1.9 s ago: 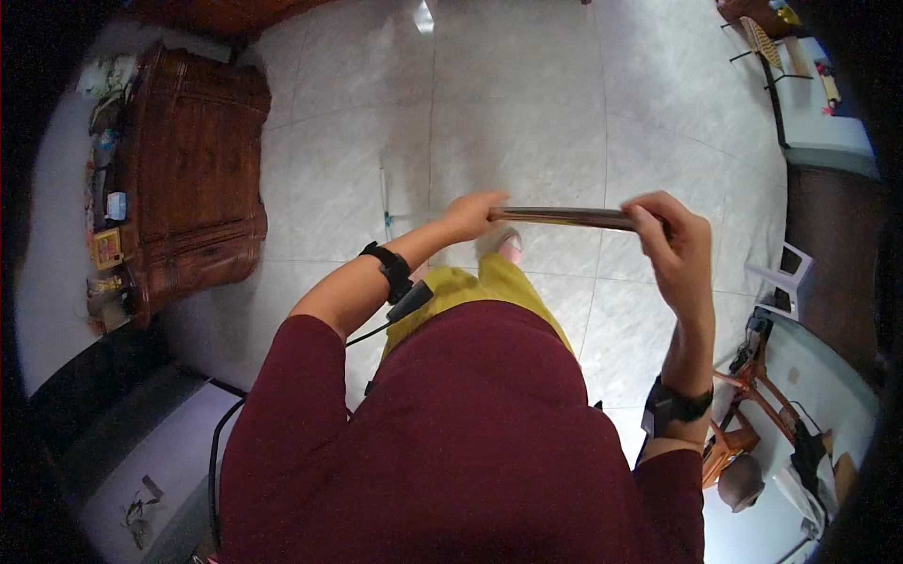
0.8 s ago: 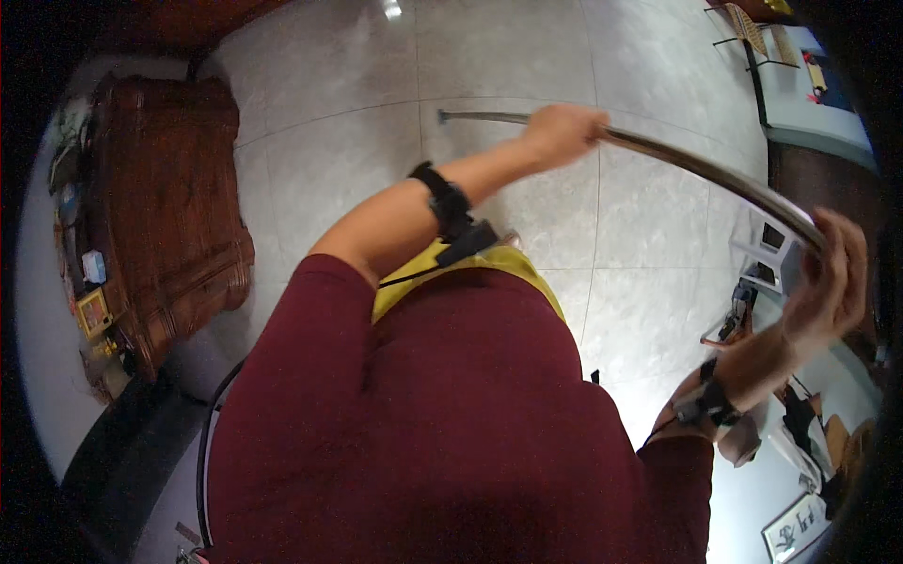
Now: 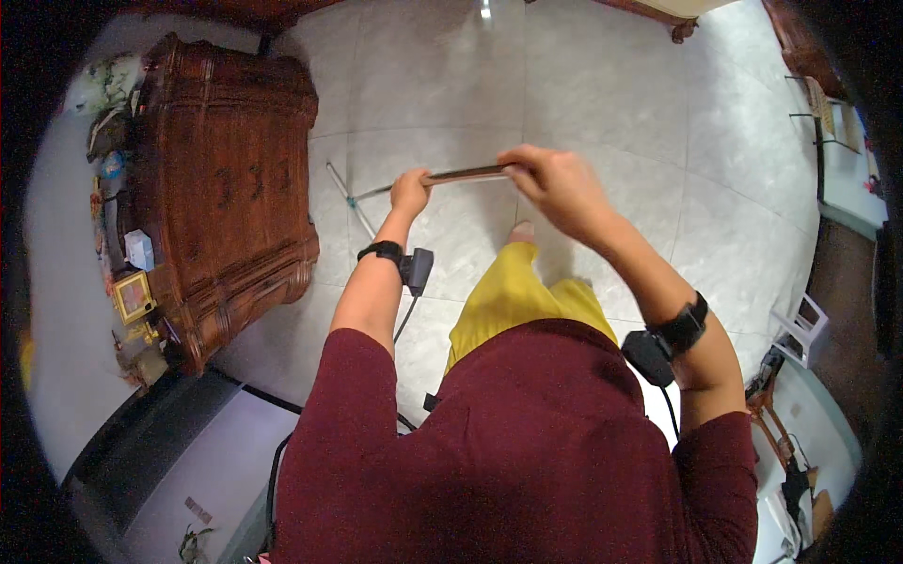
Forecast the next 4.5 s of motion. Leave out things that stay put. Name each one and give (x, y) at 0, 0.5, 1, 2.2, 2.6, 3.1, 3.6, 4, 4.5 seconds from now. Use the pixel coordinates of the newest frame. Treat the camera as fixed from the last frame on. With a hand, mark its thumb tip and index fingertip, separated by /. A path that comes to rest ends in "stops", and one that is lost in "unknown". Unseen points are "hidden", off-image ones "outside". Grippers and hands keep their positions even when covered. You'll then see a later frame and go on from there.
floor squeegee with long metal handle: (429, 179) (639, 177) (722, 296) (781, 300) (816, 288) (751, 297) (781, 284) (839, 268) (830, 241)
left hand: (427, 182)/(429, 174) (632, 181)/(636, 180) (704, 288)/(709, 286) (760, 288)/(761, 286) (798, 282)/(799, 278) (713, 278)/(711, 270) (751, 269)/(748, 264) (822, 255)/(821, 251) (806, 224)/(806, 219)
right hand: (510, 172)/(508, 159) (765, 291)/(759, 278) (761, 433)/(763, 418) (836, 379)/(834, 372) (858, 380)/(856, 374) (817, 328)/(812, 320) (848, 303)/(845, 297) unknown

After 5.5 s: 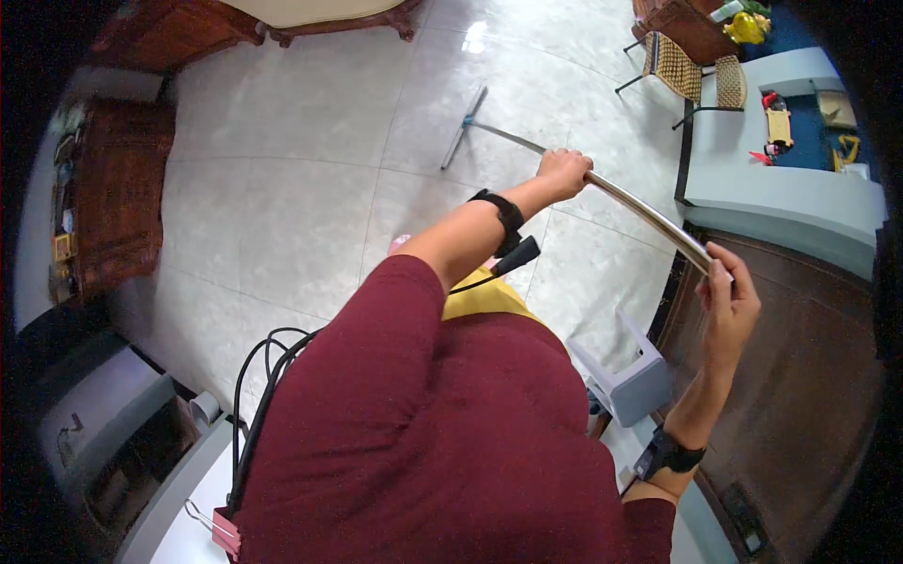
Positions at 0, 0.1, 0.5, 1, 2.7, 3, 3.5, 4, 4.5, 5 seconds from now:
floor squeegee with long metal handle: (584, 175) (580, 178) (454, 228) (574, 116) (700, 62) (709, 34) (684, 58) (685, 23) outside (655, 7)
left hand: (584, 178)/(585, 172) (577, 183)/(577, 175) (455, 235)/(449, 227) (570, 132)/(567, 133) (681, 70)/(679, 67) (695, 39)/(693, 37) (663, 81)/(657, 77) (664, 42)/(660, 37) outside (638, 26)/(635, 23)
right hand: (717, 263)/(709, 249) (734, 248)/(724, 235) (557, 203)/(550, 197) (696, 71)/(694, 75) (783, 51)/(779, 49) unknown

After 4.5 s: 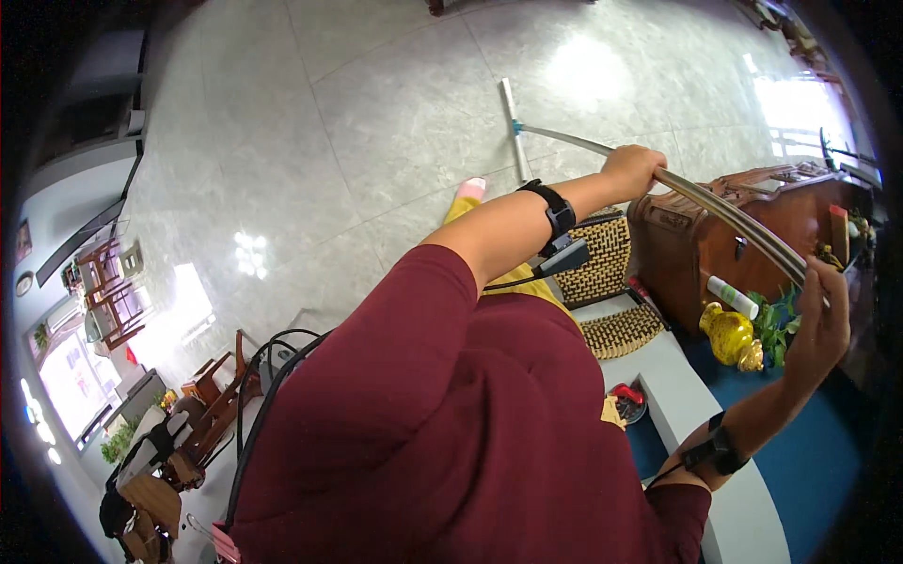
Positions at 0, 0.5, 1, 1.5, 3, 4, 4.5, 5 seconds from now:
floor squeegee with long metal handle: (655, 172) (464, 146) (429, 142) (615, 104) (631, 98) (665, 109) (761, 136) (702, 75)
left hand: (656, 178)/(660, 173) (474, 157)/(478, 152) (446, 153)/(451, 146) (625, 120)/(631, 119) (631, 123)/(638, 126) (649, 130)/(651, 127) (745, 148)/(747, 149) (665, 85)/(670, 84)
right hand: (814, 274)/(813, 260) (623, 123)/(620, 116) (551, 99)/(544, 89) (798, 160)/(790, 150) (756, 184)/(751, 173) (795, 148)/(790, 148) (856, 211)/(852, 203) (803, 133)/(800, 129)

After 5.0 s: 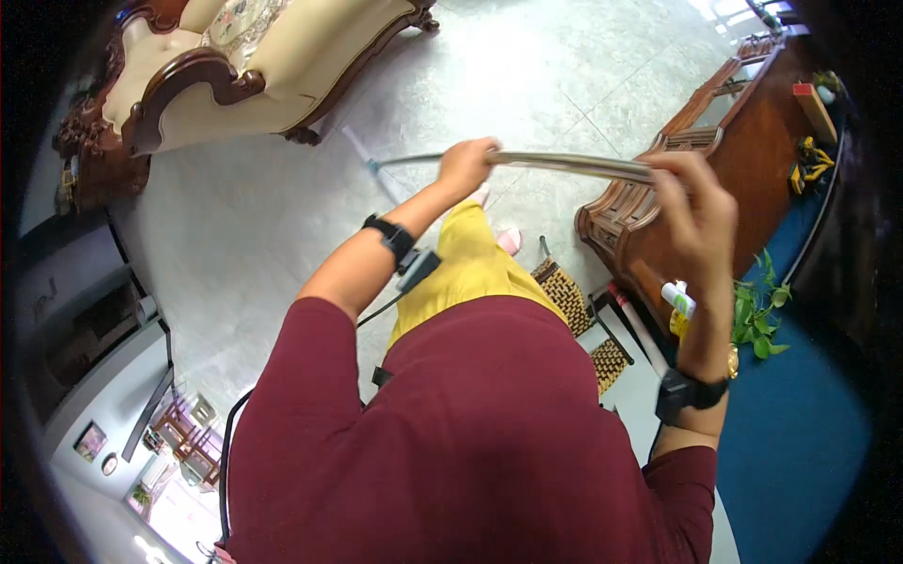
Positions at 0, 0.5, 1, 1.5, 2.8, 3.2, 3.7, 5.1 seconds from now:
floor squeegee with long metal handle: (492, 158) (523, 76) (620, 72) (462, 115) (440, 164) (432, 125) (516, 186) (478, 113)
left hand: (490, 160)/(496, 151) (529, 96)/(535, 94) (619, 97)/(630, 100) (458, 129)/(465, 125) (457, 166)/(465, 161) (445, 135)/(449, 129) (530, 188)/(537, 189) (510, 115)/(547, 120)
right hand: (660, 174)/(656, 164) (686, 80)/(681, 78) (767, 163)/(762, 155) (580, 148)/(580, 147) (533, 263)/(540, 255) (506, 186)/(515, 185) (595, 340)/(599, 332) (534, 112)/(548, 128)

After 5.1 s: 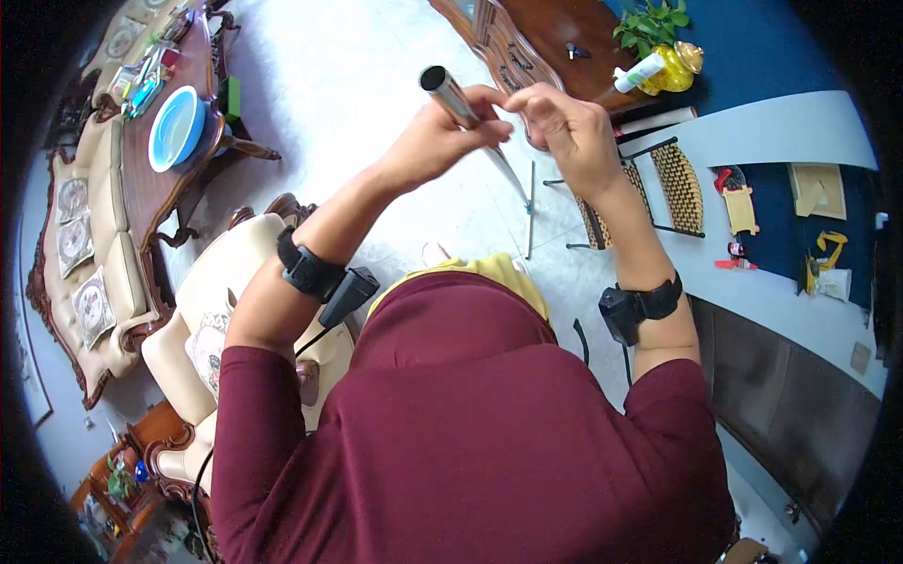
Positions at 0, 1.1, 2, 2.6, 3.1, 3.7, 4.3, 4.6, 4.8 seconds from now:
floor squeegee with long metal handle: (494, 152) (399, 52) (397, 55) (326, 24) outside (326, 27) outside outside outside
left hand: (509, 130)/(516, 111) outside outside/(354, 6) outside outside (266, 3)/(276, 3) outside outside outside
right hand: (524, 111)/(523, 113) (405, 75)/(406, 80) (414, 83)/(411, 90) (345, 46)/(340, 51) outside/(275, 3) (349, 44)/(347, 52) (273, 6)/(271, 15) outside/(255, 3) outside/(270, 5)

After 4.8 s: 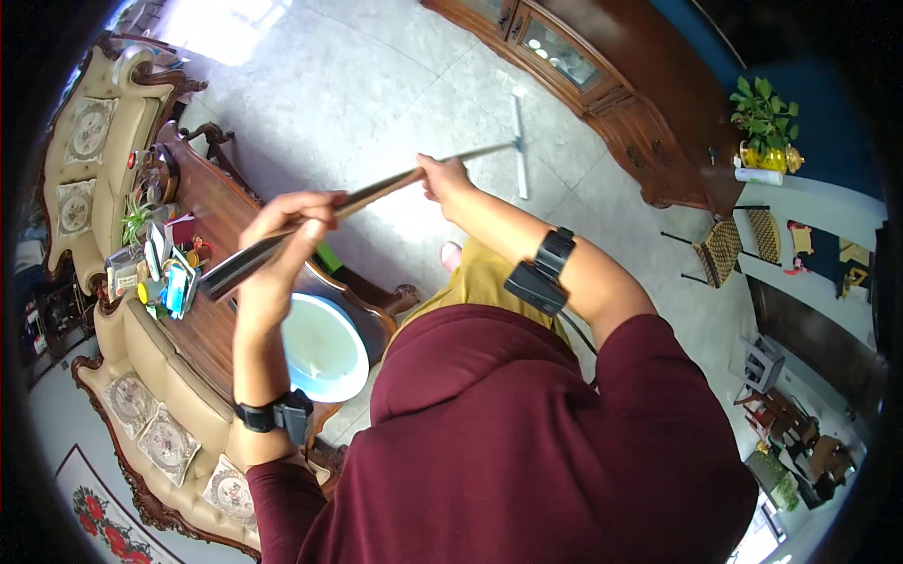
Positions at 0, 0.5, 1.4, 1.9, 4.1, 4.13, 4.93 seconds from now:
floor squeegee with long metal handle: (423, 172) (458, 108) (361, 48) (379, 73) (166, 29) (166, 29) (177, 52)
left hand: (329, 221)/(336, 199) (382, 85)/(388, 85) (257, 23)/(273, 26) (317, 25)/(329, 27) (117, 44)/(126, 37) (113, 46)/(123, 39) (130, 48)/(134, 48)
right hand: (417, 156)/(422, 172) (459, 116)/(463, 126) (372, 71)/(375, 82) (411, 92)/(409, 100) (192, 31)/(192, 37) (193, 31)/(192, 37) (208, 59)/(206, 63)

